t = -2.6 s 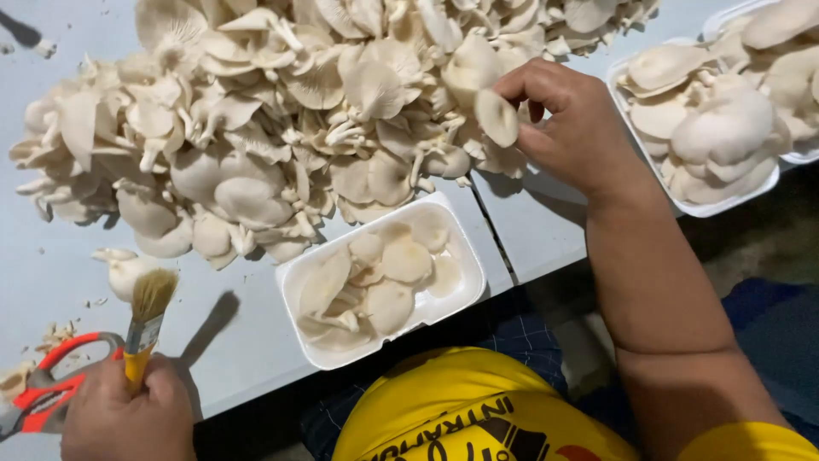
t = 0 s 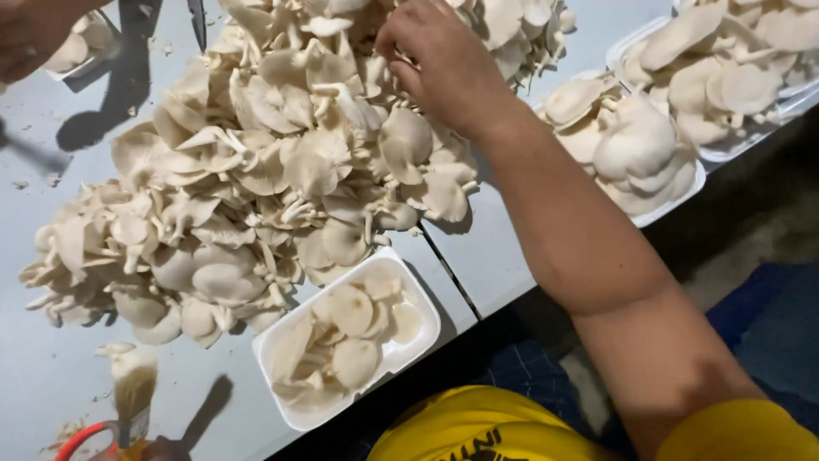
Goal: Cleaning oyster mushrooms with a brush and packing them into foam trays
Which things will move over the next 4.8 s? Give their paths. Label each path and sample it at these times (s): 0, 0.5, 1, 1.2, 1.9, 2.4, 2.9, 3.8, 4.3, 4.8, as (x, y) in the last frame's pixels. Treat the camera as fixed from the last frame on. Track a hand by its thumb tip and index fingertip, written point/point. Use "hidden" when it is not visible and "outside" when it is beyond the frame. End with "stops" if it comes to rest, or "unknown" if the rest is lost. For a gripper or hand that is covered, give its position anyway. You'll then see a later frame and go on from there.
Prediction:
yellow-handled brush: hidden hidden (150, 419) outside outside outside outside outside outside outside
orange and grey scissors: (79, 448) (79, 448) (79, 448) (79, 448) outside outside outside stops
oyster mushroom with split cap: hidden (391, 21) (345, 61) (223, 155) outside outside outside outside outside outside
right hand: (389, 67)/(386, 55) (418, 21)/(410, 26) (372, 42)/(371, 49) (248, 131)/(249, 128) outside outside (45, 457)/outside outside outside outside

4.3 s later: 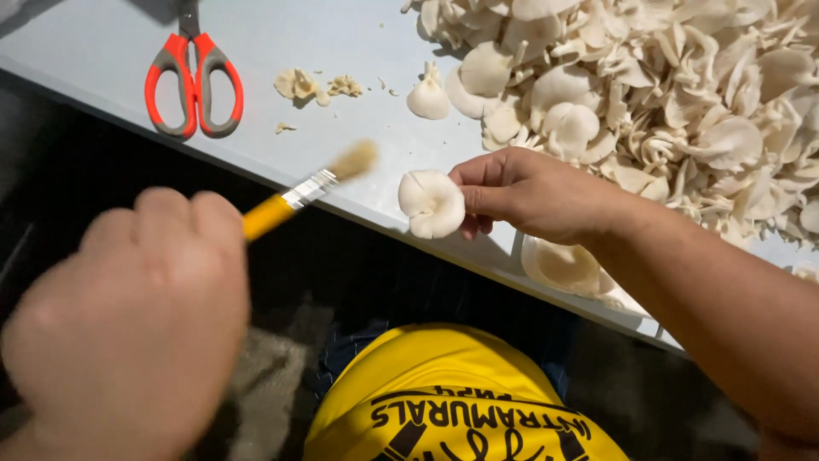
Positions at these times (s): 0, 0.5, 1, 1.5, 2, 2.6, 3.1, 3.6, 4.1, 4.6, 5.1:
yellow-handled brush: (308, 190) (370, 238) (357, 263) (367, 282) (344, 268) (383, 234) (384, 227) (384, 234) (389, 238) (390, 246) (397, 246)
oyster mushroom with split cap: (431, 204) (426, 229) (433, 225) (511, 218) (677, 223) (642, 281) (643, 279) (643, 279) (643, 279) hidden hidden
flat oyster mushroom: hidden hidden hidden hidden hidden hidden hidden (771, 181) (748, 206) (656, 230) (630, 241)
left hand: (185, 231)/(197, 271) (269, 235)/(276, 288) (296, 305)/(279, 310) (324, 321)/(309, 323) (311, 301)/(306, 297) (349, 257)/(337, 258) (350, 250)/(344, 246) (349, 255)/(342, 252) (350, 253)/(351, 252) (352, 263)/(345, 259) (358, 262)/(349, 260)
right hand: (449, 203)/(446, 229) (444, 229)/(438, 249) (455, 230)/(438, 232) (537, 219)/(518, 203) (690, 240)/(695, 217) (654, 283)/(660, 274) (774, 252)/(769, 234) (779, 211)/(783, 204) (765, 231)/(748, 225) (678, 263)/(676, 242) (660, 273)/(662, 251)

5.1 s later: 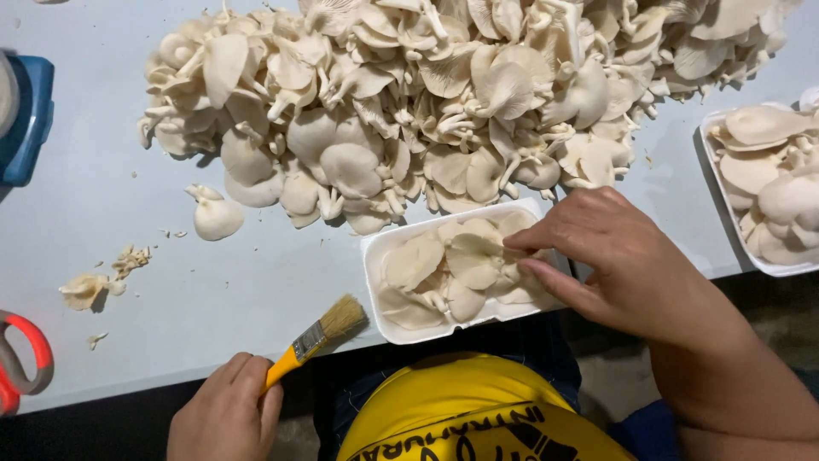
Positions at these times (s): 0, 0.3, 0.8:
flat oyster mushroom: (476, 254) (488, 285) (457, 280)
right hand: (523, 272)/(511, 248) (540, 278)/(524, 272) (495, 274)/(482, 258)

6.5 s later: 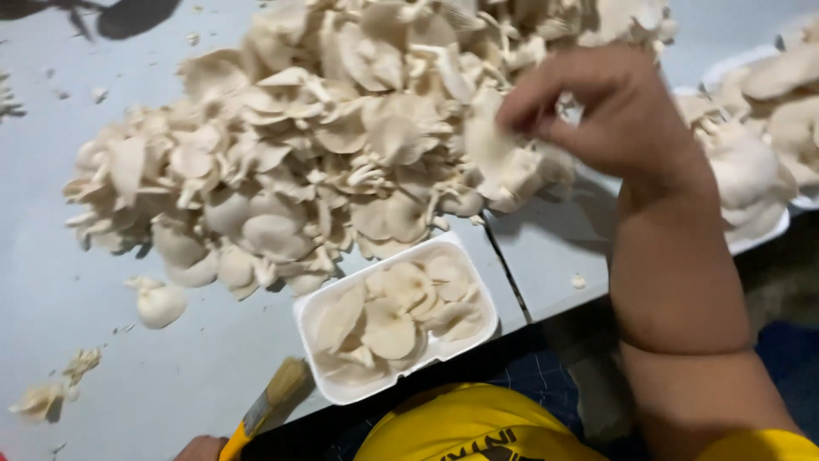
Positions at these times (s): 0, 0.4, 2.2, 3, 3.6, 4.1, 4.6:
yellow-handled brush: hidden (266, 412) hidden (236, 270) (219, 265) stops
small round oyster mushroom: (486, 134) (437, 224) (443, 279) hidden hidden hidden hidden
small oyster mushroom: hidden hidden (512, 59) (439, 259) (427, 289) hidden hidden
right hand: (516, 111)/(508, 118) (458, 223)/(455, 220) (510, 70)/(510, 65) (457, 232)/(452, 240) (443, 271)/(438, 282) (511, 68)/(510, 65) (534, 48)/(544, 46)

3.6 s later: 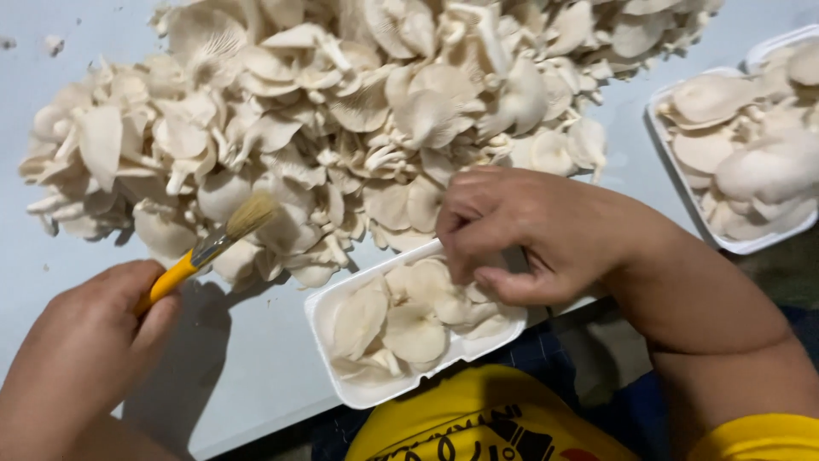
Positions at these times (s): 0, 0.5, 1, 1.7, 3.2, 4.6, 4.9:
yellow-handled brush: (209, 247) (204, 246) (209, 243) (225, 238) (225, 233) (204, 244) (214, 243)
small domed oyster mushroom: hidden hidden hidden (460, 132) (401, 332) stops
left hand: (169, 305)/(152, 318) (165, 304)/(161, 317) (171, 296)/(164, 318) (181, 294)/(175, 307) (172, 292)/(159, 319) (171, 297)/(161, 310) (177, 295)/(165, 310)
right hand: (479, 272)/(470, 282) (551, 31)/(551, 28) (586, 8)/(598, 6) (479, 138)/(491, 130) (467, 280)/(427, 285) (533, 63)/(529, 56) (501, 45)/(504, 23)

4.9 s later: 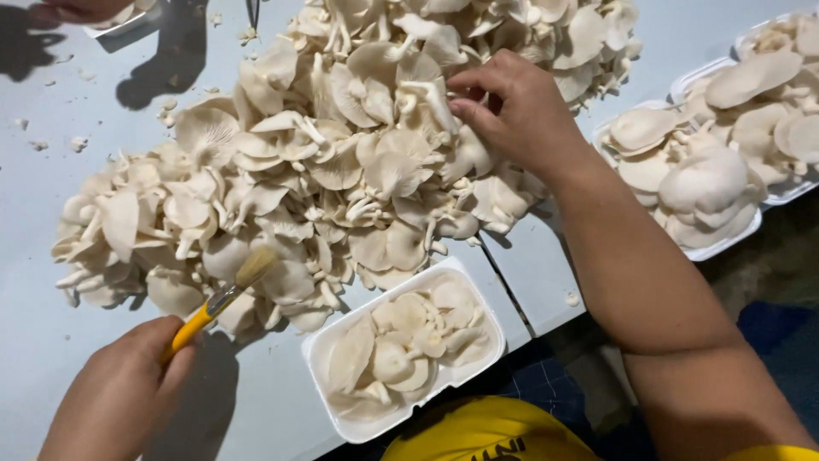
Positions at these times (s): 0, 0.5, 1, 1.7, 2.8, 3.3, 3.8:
yellow-handled brush: (220, 300) (223, 298) (239, 289) (243, 291) outside outside hidden
tiny split oyster mushroom: hidden (484, 86) (476, 108) (482, 118) outside outside (433, 306)
left hand: (188, 352)/(177, 367) (189, 351)/(176, 369) (206, 340)/(207, 339) (204, 345)/(206, 345) outside outside unknown
right hand: (454, 105)/(455, 87) (503, 69)/(497, 65) (492, 86)/(484, 78) (497, 99)/(485, 96) outside outside (458, 307)/(453, 293)

